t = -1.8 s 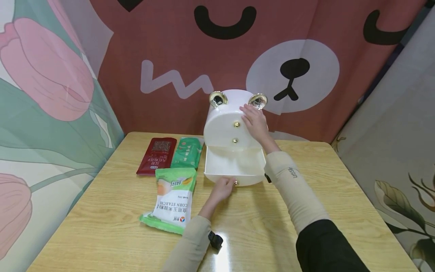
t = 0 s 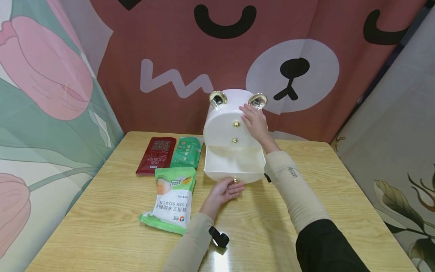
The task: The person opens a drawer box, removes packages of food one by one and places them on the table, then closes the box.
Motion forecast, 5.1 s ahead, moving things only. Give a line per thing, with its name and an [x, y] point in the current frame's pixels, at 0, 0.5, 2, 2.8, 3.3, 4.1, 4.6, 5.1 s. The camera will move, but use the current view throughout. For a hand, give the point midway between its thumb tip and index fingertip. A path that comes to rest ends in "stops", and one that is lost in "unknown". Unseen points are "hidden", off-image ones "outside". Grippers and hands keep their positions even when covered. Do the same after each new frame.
white drawer with gold knob: [235, 167] [234, 165] [234, 159] [234, 157] [233, 156] stops
left hand: [238, 180] [236, 176] [238, 167] [237, 165] [237, 162] [236, 158] stops

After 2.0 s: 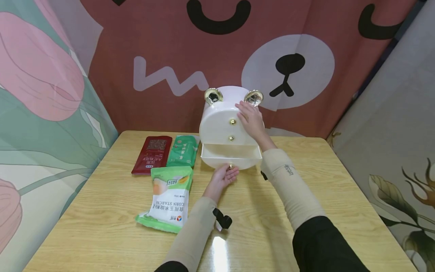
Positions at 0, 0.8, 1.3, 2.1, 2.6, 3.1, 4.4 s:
left hand: [234, 165] [234, 163] [233, 160] [232, 156] [234, 155] [233, 154] [233, 152]

